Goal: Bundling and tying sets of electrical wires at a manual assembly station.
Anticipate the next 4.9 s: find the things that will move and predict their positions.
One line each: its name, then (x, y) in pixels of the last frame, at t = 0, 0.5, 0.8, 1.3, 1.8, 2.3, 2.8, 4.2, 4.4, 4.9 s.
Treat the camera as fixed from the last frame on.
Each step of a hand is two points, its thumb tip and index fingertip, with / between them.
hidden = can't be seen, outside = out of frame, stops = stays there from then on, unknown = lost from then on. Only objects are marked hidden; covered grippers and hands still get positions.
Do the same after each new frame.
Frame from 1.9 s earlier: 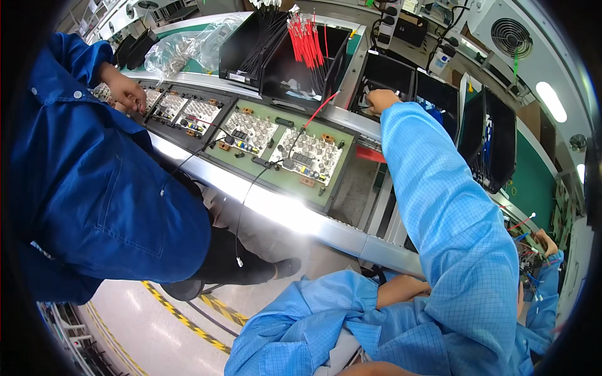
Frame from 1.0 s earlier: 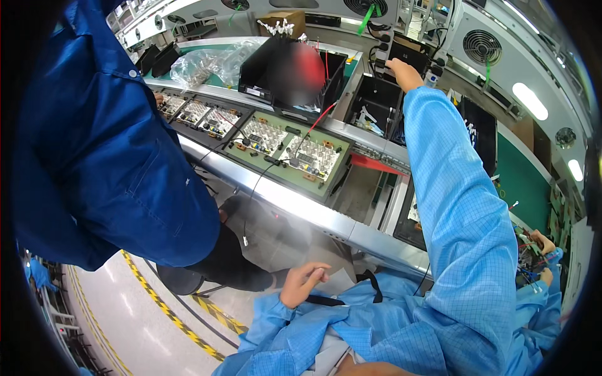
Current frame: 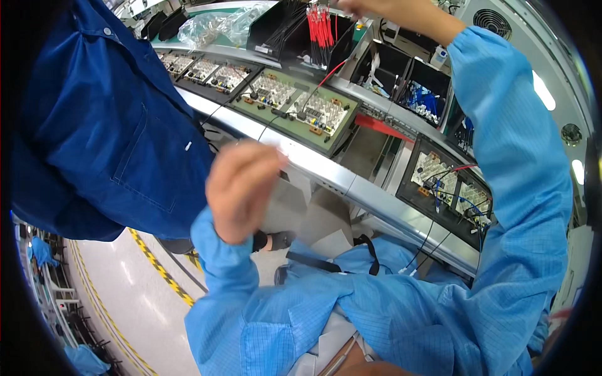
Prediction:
brown wire with white connector: hidden (334, 131) (300, 84) (256, 50) (243, 76) (242, 82) stops
brown wire with white connector: hidden (337, 134) (301, 83) (258, 48) (287, 58) (282, 62) (286, 59) (301, 90) stops
left hand: (273, 173)/(285, 152) (265, 83)/(286, 64) (269, 82)/(278, 72) (265, 85)/(263, 83) (255, 84)/(253, 84) (254, 92)/(251, 91) stops
right hand: (343, 4)/(342, 2) (286, 90)/(288, 92) (278, 65)/(278, 61) (263, 68)/(267, 63) (294, 75)/(303, 71) (299, 88)/(308, 82) (303, 84)/(312, 79) (314, 109)/(309, 105) stops

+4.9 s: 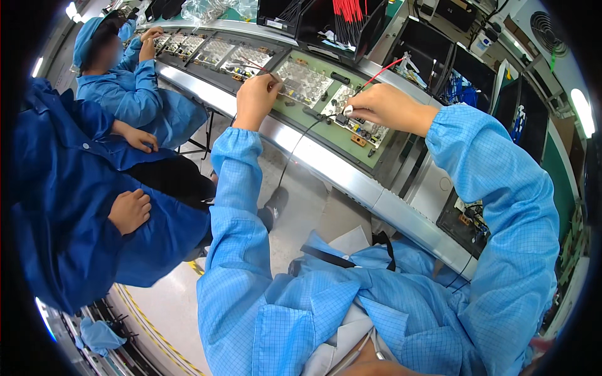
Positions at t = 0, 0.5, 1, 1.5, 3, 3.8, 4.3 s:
left hand: (280, 85)/(273, 85) (281, 86)/(275, 86) (281, 86)/(275, 87) (284, 86)/(279, 84) (312, 185)/(301, 169) (311, 222)/(315, 224) (307, 220)/(312, 221)
right hand: (353, 117)/(350, 111) (351, 117)/(350, 112) (353, 115)/(351, 111) (351, 118)/(350, 113) (461, 37)/(458, 33) (446, 85)/(454, 93) (472, 74)/(475, 83)

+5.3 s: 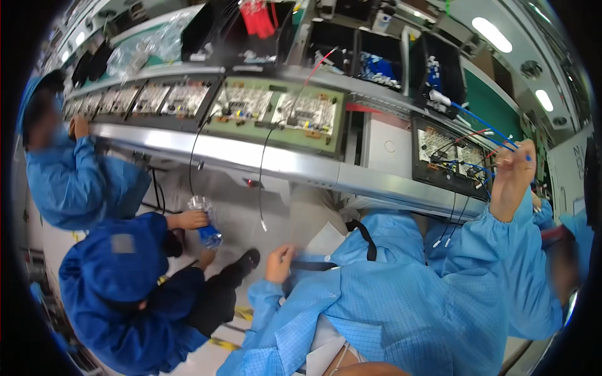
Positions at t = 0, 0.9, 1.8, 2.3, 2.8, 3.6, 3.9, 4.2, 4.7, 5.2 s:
blue two-lead wire with white connector: (482, 124) (388, 236) (213, 236) (213, 96) (215, 89) (222, 90) (221, 90) (224, 88) (222, 99) (221, 95)
left hand: (294, 249)/(299, 248) (365, 228)/(368, 203) (219, 215)/(220, 211) (212, 105)/(216, 102) (217, 104)/(228, 93) (224, 101)/(229, 96) (223, 102)/(230, 97) (225, 101)/(231, 98) (217, 109)/(216, 96) (223, 108)/(219, 95)
right hand: (519, 149)/(515, 153) (408, 220)/(404, 218) (394, 204)/(387, 190) (377, 213)/(368, 204) (329, 256)/(319, 252) (329, 239)/(319, 235) (328, 240)/(318, 235) (327, 238)/(317, 234) (368, 220)/(357, 214) (546, 67)/(526, 50)

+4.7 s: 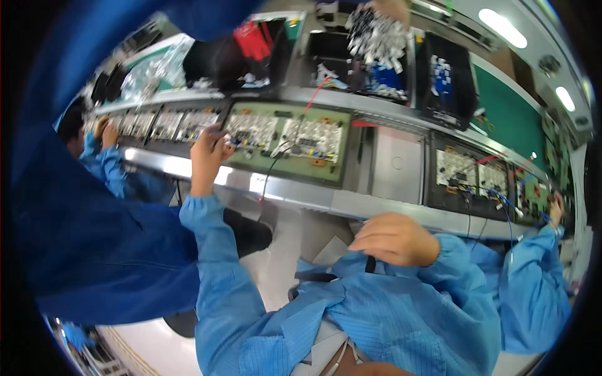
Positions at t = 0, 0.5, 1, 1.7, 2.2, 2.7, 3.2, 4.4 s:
blue two-lead wire with white connector: (220, 134) (219, 132) (208, 132) stops
bundle of blue and black wires: (378, 38) (378, 38) (378, 38) (362, 72) (366, 51) (453, 38) (333, 91) (259, 198)
yellow rubber band with white label: hidden hidden hidden hidden hidden (432, 31) (395, 121) (303, 257)
left hand: (222, 139)/(220, 126) (227, 138)/(223, 124) (230, 157)/(212, 139) (226, 226)/(221, 210) (226, 233)/(227, 220) (262, 249)/(266, 239) (197, 125)/(232, 44) (206, 219)/(233, 198)
right hand: (369, 253)/(358, 247) (570, 82)/(543, 56) (368, 40)/(373, 38) (365, 55)/(371, 56) (376, 23)/(378, 28) (430, 5)/(415, 3) outside (332, 248)/(320, 246)

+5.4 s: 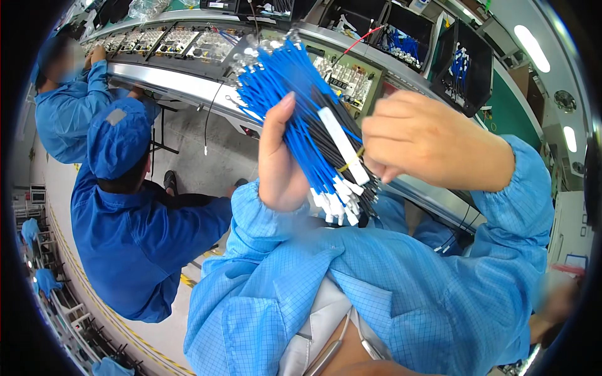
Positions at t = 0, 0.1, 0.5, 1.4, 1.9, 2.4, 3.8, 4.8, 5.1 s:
bundle of blue and black wires: (303, 122) (296, 120) (293, 118) (304, 124) (306, 132) (291, 136) (308, 130) (241, 147) (240, 143)
yellow rubber band with white label: (352, 162) (341, 149) (341, 153) (349, 167) (354, 185) (364, 189) (417, 193) (317, 184) (320, 177)
left hand: (279, 97)/(310, 87) (268, 96)/(298, 86) (264, 95)/(292, 84) (281, 98)/(312, 91) (292, 107)/(323, 103) (263, 106)/(296, 100) (267, 115)/(310, 98) (183, 132)/(206, 79) (183, 125)/(200, 76)
right hand: (386, 179)/(391, 160) (393, 175)/(402, 155) (363, 151)/(363, 138) (365, 156)/(370, 146) (378, 185)/(382, 175) (392, 185)/(386, 176) (410, 230)/(410, 232) (359, 238)/(392, 235) (349, 196)/(358, 187)

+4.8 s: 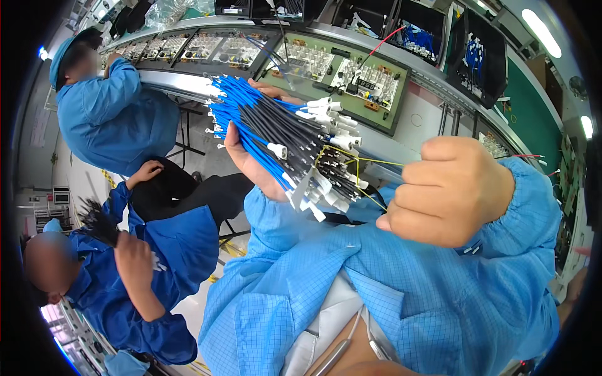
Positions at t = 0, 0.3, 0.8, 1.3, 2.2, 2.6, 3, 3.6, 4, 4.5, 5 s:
bundle of blue and black wires: (280, 139) (280, 135) (283, 152) (300, 149) (302, 135) (297, 138) (283, 119) (261, 132) (239, 144) (273, 127) outside
yellow rubber band with white label: (353, 169) (355, 163) (366, 194) (372, 202) (366, 197) (373, 202) (377, 176) hidden hidden hidden hidden
left hand: (226, 126)/(245, 78) (226, 119)/(239, 76) (250, 155)/(263, 112) (264, 152)/(275, 98) (243, 139)/(272, 79) (242, 138)/(271, 85) (232, 109)/(260, 74) (224, 132)/(249, 92) (196, 146)/(221, 104) (226, 102)/(262, 71) outside
right hand: (391, 218)/(420, 214) (381, 180)/(389, 172) (374, 181)/(373, 173) (373, 189)/(373, 187) (381, 190)/(384, 183) (377, 206)/(385, 197) (390, 185)/(394, 185) unknown

